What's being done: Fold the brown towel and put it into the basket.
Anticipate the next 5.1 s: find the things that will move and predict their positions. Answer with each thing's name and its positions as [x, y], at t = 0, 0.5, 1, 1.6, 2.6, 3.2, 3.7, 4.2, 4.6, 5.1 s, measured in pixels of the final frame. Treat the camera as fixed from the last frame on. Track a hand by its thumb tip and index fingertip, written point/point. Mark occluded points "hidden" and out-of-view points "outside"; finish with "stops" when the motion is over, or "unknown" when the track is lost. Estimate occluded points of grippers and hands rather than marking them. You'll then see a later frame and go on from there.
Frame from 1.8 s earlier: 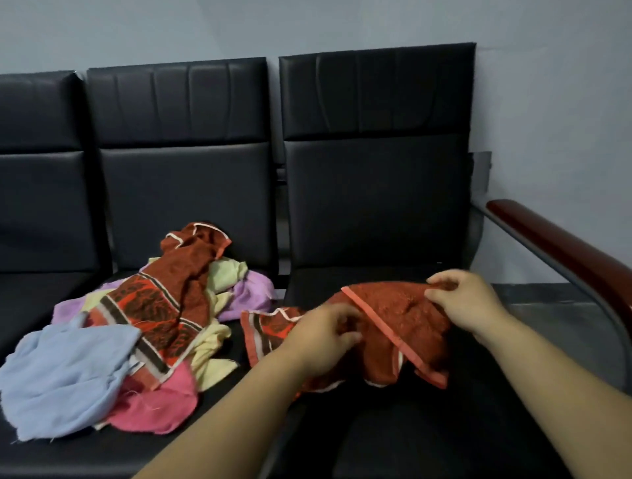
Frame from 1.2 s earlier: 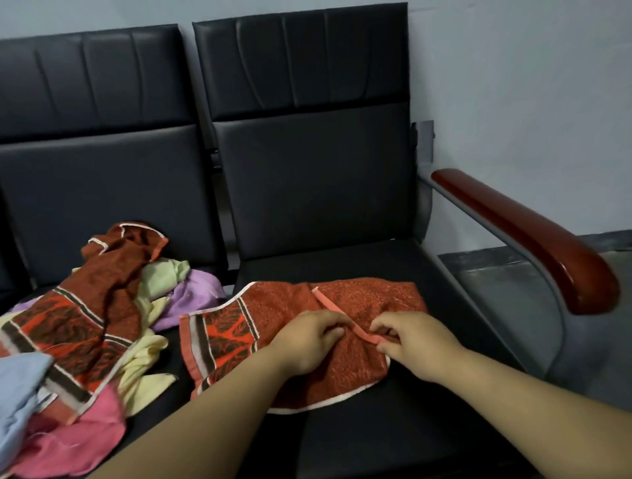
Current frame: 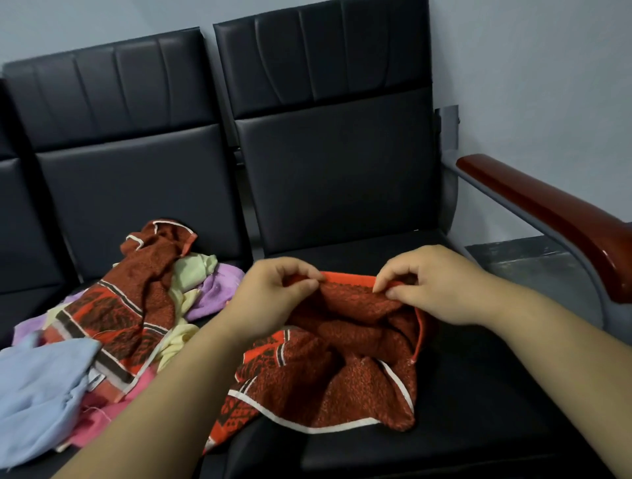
brown towel with orange patterned border: [331, 360] [328, 356] [331, 353] [336, 344] [336, 350] [344, 351] [343, 291] [389, 213] [374, 254] [312, 204]
left hand: [314, 284]/[320, 283] [301, 271]/[311, 271] [316, 298]/[327, 286] [309, 284]/[320, 285] [314, 278]/[335, 278] [323, 284]/[333, 282] [305, 194]/[314, 181] outside outside [215, 70]/[234, 48]
right hand: [386, 292]/[372, 295] [374, 284]/[365, 292] [387, 267]/[367, 275] [373, 279]/[367, 275] [386, 323]/[371, 326] [403, 344]/[387, 339] [398, 162]/[392, 156] outside outside [364, 51]/[325, 37]

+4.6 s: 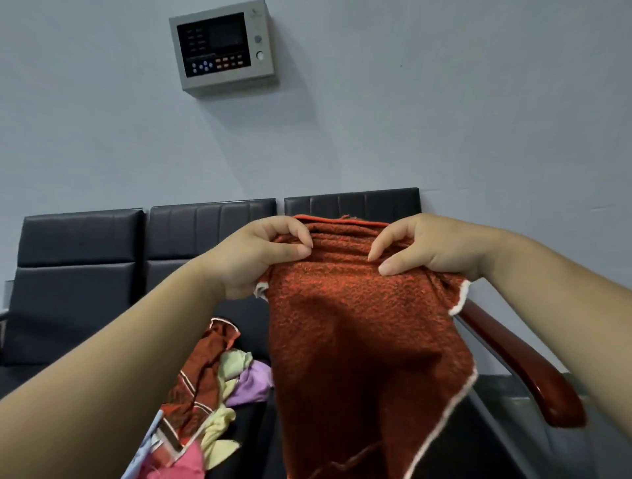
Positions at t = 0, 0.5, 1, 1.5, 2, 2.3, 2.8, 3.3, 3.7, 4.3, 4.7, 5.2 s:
brown towel with orange patterned border: [363, 356] [339, 327] [340, 300] outside outside outside outside outside outside outside outside [345, 419]
left hand: [310, 258]/[308, 250] [297, 252]/[309, 245] [297, 288]/[311, 282] [319, 455]/[328, 444] outside [290, 420]/[294, 416] [288, 426]/[288, 424] [286, 417]/[286, 418] [286, 414]/[286, 417] [286, 410]/[285, 409] [281, 398]/[278, 398] [267, 340]/[272, 335]
right hand: [379, 273]/[370, 261] [372, 250]/[353, 244] [389, 284]/[372, 279] [409, 446]/[386, 437] [403, 467]/[386, 459] [387, 416]/[380, 407] [397, 419]/[389, 411] [403, 417]/[397, 411] [401, 408]/[405, 411] [403, 409]/[405, 407] [400, 393]/[399, 391] [401, 317]/[396, 311]

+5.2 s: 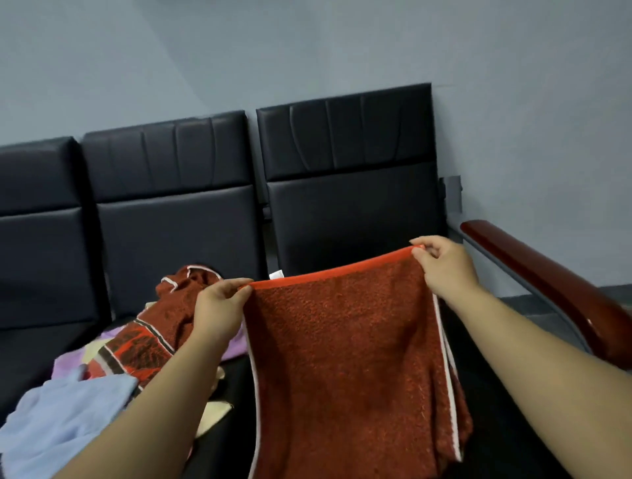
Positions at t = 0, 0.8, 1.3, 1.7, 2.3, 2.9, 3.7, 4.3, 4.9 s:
brown towel with orange patterned border: [351, 370] [366, 406] [372, 425] [373, 463] [386, 429] [376, 425] [369, 405] [372, 391] [361, 379]
left hand: [248, 287]/[253, 281] [261, 405]/[266, 406] [324, 394]/[315, 395] [341, 387]/[334, 362] [348, 385]/[347, 365] [306, 448]/[318, 422] [262, 368]/[266, 362] [299, 357]/[298, 342] [375, 401]/[363, 378]
right hand: [415, 246]/[408, 239] [458, 402]/[453, 406] [410, 387]/[407, 390] [413, 385]/[410, 374] [443, 346]/[437, 340] [442, 436]/[434, 411] [445, 356]/[439, 341] [424, 351]/[419, 338] [415, 383]/[403, 368]

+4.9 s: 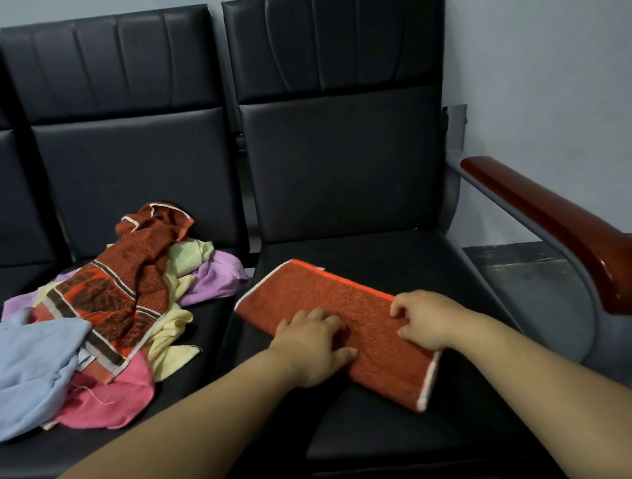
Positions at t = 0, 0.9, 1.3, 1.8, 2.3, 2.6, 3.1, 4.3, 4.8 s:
brown towel with orange patterned border: [341, 326] [344, 323] [347, 353] [344, 373] [338, 353] [343, 337] [337, 314] [332, 334] [338, 326]
left hand: [354, 348]/[343, 325] [316, 350]/[325, 346] [299, 334]/[300, 327] [291, 310]/[296, 305] [296, 309]/[300, 309] [312, 312]/[316, 304] [323, 354]/[322, 313] [291, 314]/[298, 303] [291, 322]/[316, 301]
right hand: [398, 330]/[387, 315] [390, 367]/[379, 353] [401, 325]/[397, 316] [384, 305]/[377, 294] [363, 305]/[363, 300] [373, 292]/[376, 286] [353, 350]/[346, 315] [366, 313]/[359, 306] [364, 304]/[369, 301]

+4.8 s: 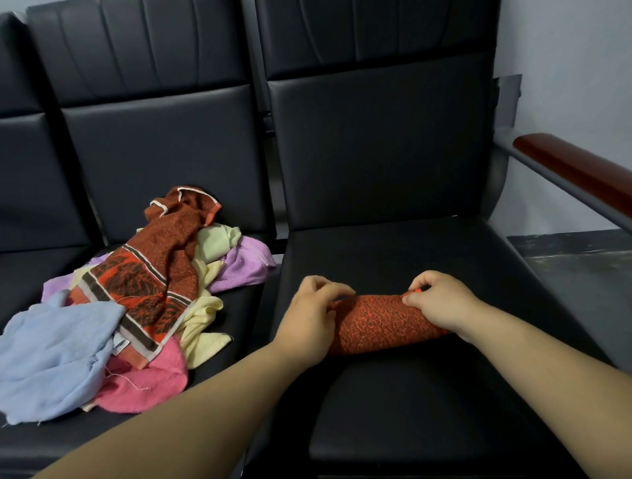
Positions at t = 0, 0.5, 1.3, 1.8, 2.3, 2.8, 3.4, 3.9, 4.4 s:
brown towel with orange patterned border: [383, 322] [382, 322] outside outside outside hidden hidden hidden hidden
brown towel with orange patterned border: [146, 274] [146, 274] [146, 274] [146, 274] [146, 274] [146, 274] [146, 274] [128, 270] [126, 268]
left hand: [325, 313]/[352, 293] [346, 327]/[357, 311] [478, 337]/[501, 312] outside outside outside [193, 333]/[182, 294] [137, 311]/[131, 289] [147, 300]/[131, 278]
right hand: [403, 296]/[408, 294] [413, 311]/[403, 308] [582, 245]/[567, 228] outside outside outside [290, 322]/[287, 289] [163, 286]/[173, 262] [170, 249]/[161, 240]

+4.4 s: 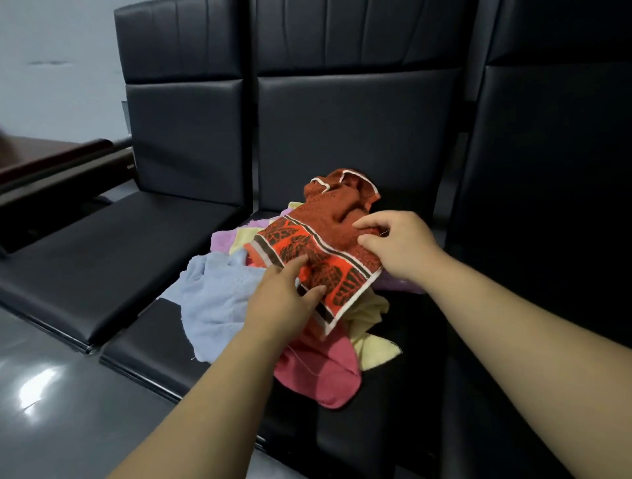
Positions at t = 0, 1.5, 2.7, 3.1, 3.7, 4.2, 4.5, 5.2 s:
brown towel with orange patterned border: [321, 247] outside outside outside outside outside outside outside
left hand: [324, 283]/[308, 255] outside [610, 299]/outside [617, 375]/outside [609, 380]/outside outside [583, 320]/[629, 338] [613, 305]/outside
right hand: [360, 237]/[352, 226] outside outside outside outside outside outside outside

